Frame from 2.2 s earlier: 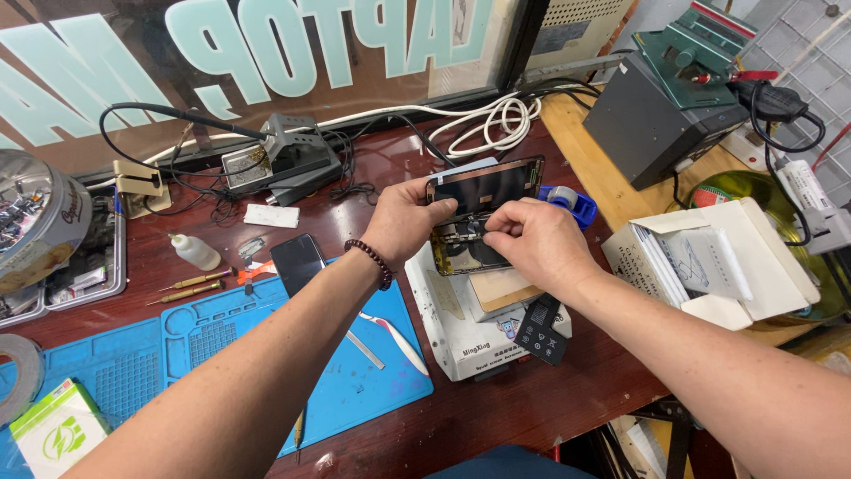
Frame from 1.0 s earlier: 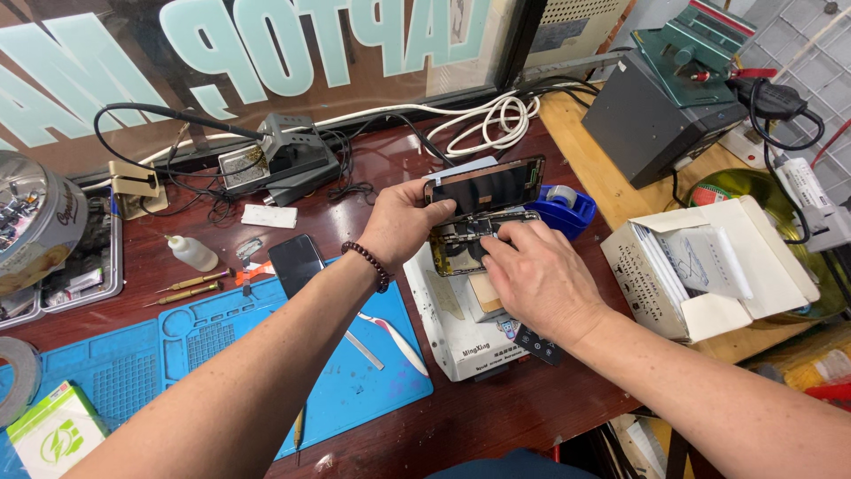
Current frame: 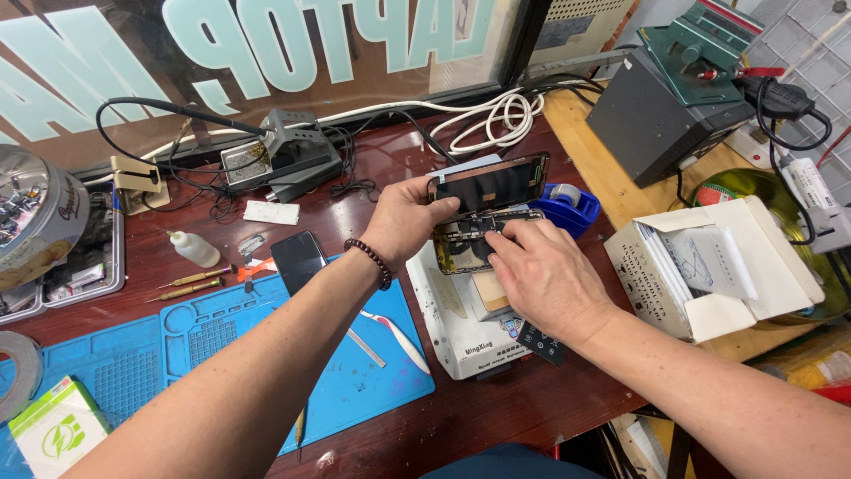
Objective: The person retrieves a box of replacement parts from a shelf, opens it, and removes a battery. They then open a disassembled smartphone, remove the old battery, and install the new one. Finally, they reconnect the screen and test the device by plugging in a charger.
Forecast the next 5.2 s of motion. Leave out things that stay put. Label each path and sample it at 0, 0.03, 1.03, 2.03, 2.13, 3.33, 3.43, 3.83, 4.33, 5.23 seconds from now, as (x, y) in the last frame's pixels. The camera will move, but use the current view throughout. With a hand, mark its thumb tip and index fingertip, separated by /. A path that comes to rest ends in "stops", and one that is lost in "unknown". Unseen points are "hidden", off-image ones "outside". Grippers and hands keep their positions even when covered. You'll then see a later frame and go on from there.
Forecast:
black L-shaped phone battery: (541, 341) (541, 341) (541, 341) (541, 341) (541, 341) (547, 324) (572, 316) (588, 203) (565, 222) (543, 232)
left hand: (456, 204)/(463, 198) (456, 204)/(462, 199) (456, 205)/(461, 201) (456, 204)/(461, 202) (456, 206)/(462, 203) (447, 207)/(450, 210) (447, 208)/(449, 211) (448, 204)/(448, 209) (449, 203)/(451, 206) (454, 205)/(457, 207)
right hand: (494, 264)/(494, 235) (494, 264)/(494, 235) (495, 256)/(492, 238) (493, 263)/(478, 236) (494, 264)/(477, 236) (565, 289)/(565, 290) (587, 278)/(576, 276) (628, 216)/(596, 201) (560, 239)/(554, 234) (564, 233)/(554, 238)

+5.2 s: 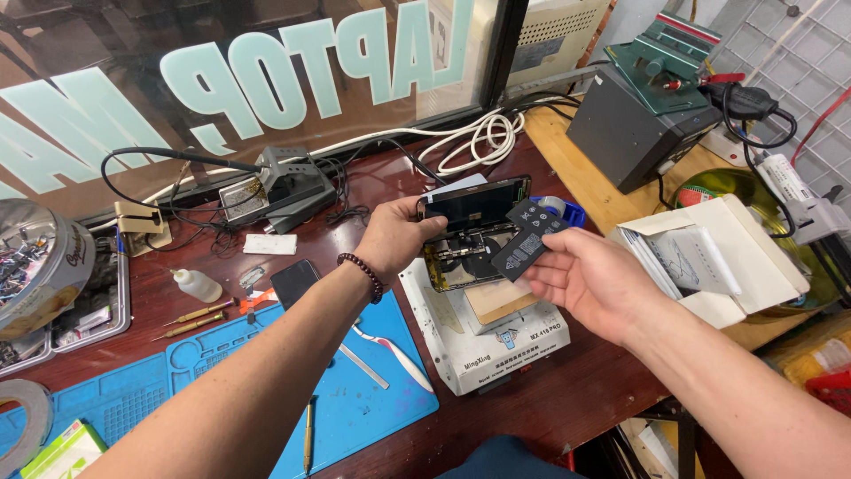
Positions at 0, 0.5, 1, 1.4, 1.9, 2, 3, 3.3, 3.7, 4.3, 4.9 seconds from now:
black L-shaped phone battery: (527, 238) (503, 256) (494, 257) (490, 257) stops
right hand: (550, 239)/(540, 243) (535, 260)/(531, 264) (527, 254)/(522, 262) (521, 256)/(520, 259) (523, 257)/(521, 263) (523, 257)/(521, 263) (520, 254)/(521, 258) (525, 258)/(523, 258) (525, 257)/(520, 261) (519, 256)/(523, 259) (508, 272)/(517, 256)

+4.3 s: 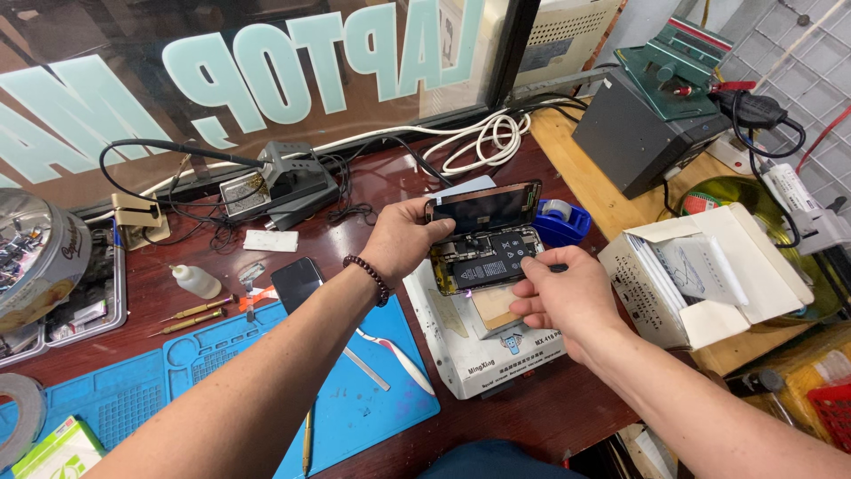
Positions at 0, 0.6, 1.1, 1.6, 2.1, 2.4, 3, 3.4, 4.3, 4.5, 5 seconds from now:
left hand: (452, 224)/(451, 231) (452, 224)/(453, 229) (451, 223)/(455, 227) (452, 223)/(459, 222) (452, 224)/(456, 226) (451, 223)/(456, 224) (451, 223)/(454, 227) (451, 226)/(452, 231) (449, 225)/(455, 222) (449, 226)/(454, 223) (465, 251)/(460, 235)
right hand: (526, 262)/(529, 265) (515, 278)/(524, 262) (514, 276)/(521, 269) (485, 284)/(475, 262) (486, 283)/(489, 258) (487, 283)/(484, 253) (487, 282)/(485, 257) (484, 284)/(477, 251) (483, 279)/(479, 252) (519, 233)/(521, 206) (530, 225)/(521, 211)

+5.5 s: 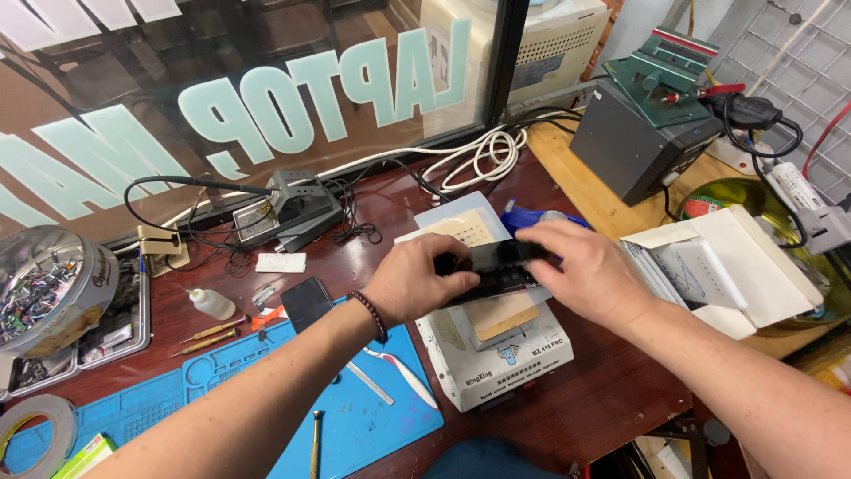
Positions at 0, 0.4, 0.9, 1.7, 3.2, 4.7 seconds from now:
black smartphone: (492, 269) (478, 259) (477, 257) (494, 270) (305, 297) outside
black L-shaped phone battery: (497, 282) (473, 284) (473, 284) hidden hidden hidden
left hand: (471, 281)/(462, 264) (459, 223)/(459, 239) (461, 226)/(461, 239) (465, 310)/(471, 264) (284, 287)/(284, 277) outside
right hand: (530, 266)/(523, 237) (506, 264)/(495, 248) (482, 273)/(476, 261) (513, 279)/(502, 231) (308, 280)/(307, 256) outside

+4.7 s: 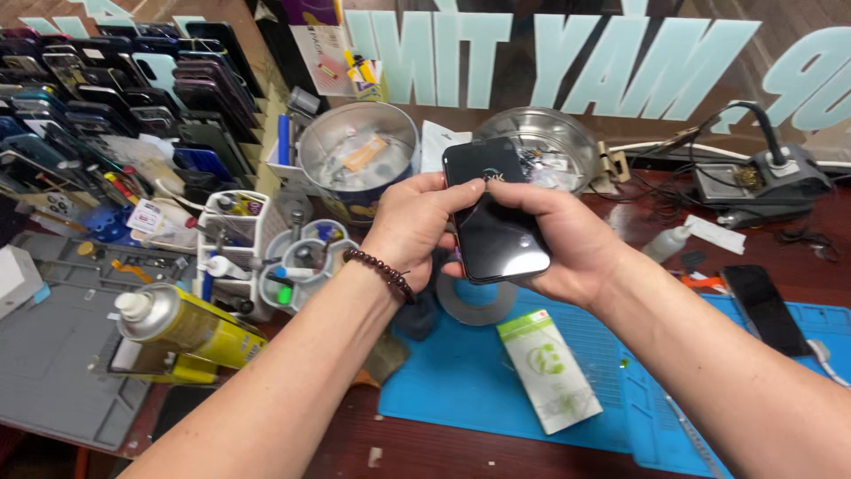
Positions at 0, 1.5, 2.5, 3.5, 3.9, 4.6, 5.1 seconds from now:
black smartphone: (495, 210) outside outside outside outside outside outside
black multi-head charging cable: hidden outside (34, 311) outside outside outside outside
left hand: (477, 182)/(476, 190) outside/(21, 214) (48, 294)/(44, 315) outside outside outside outside
right hand: (494, 179)/(458, 194) outside outside outside outside outside outside

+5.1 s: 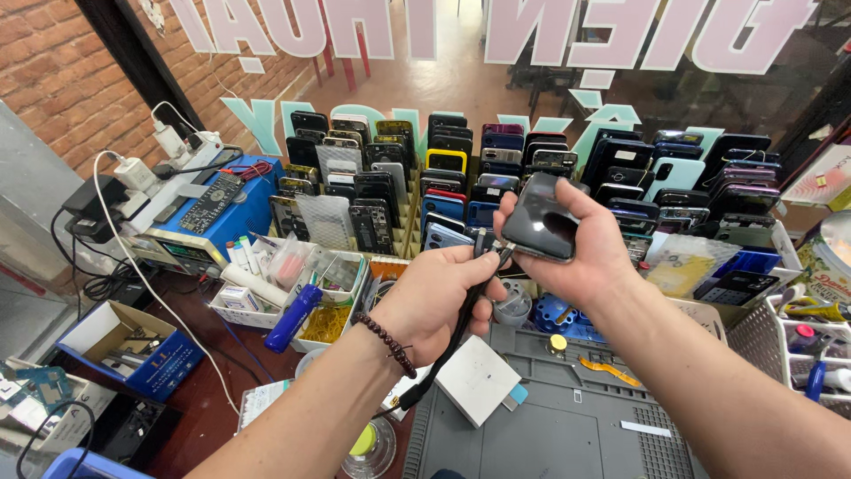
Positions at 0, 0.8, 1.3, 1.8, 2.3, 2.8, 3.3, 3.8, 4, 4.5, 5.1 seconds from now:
black smartphone: (543, 218) (523, 232) (521, 226) (514, 223) (504, 214) (457, 239) (405, 251) (415, 264) (412, 260) (409, 265) (380, 262)
black multi-head charging cable: (456, 333) (472, 348) (468, 353) (459, 354) (456, 346) (437, 361) (410, 359) (423, 368) (420, 366) (421, 374) (408, 375)
left hand: (495, 255)/(500, 274) (506, 271)/(516, 296) (507, 274)/(518, 293) (500, 276)/(505, 300) (488, 263)/(500, 291) (430, 241)/(451, 253) (395, 257)/(410, 250) (379, 251)/(418, 259) (376, 245)/(416, 250) (371, 250)/(412, 253) (354, 260)/(391, 262)
right hand: (563, 184)/(528, 190) (547, 197)/(510, 202) (543, 191)/(502, 198) (529, 186)/(485, 200) (512, 182)/(470, 199) (455, 212)/(419, 232) (427, 250)/(416, 235) (435, 265)/(423, 246) (436, 260)/(426, 242) (432, 267)/(422, 247) (367, 319)/(405, 256)

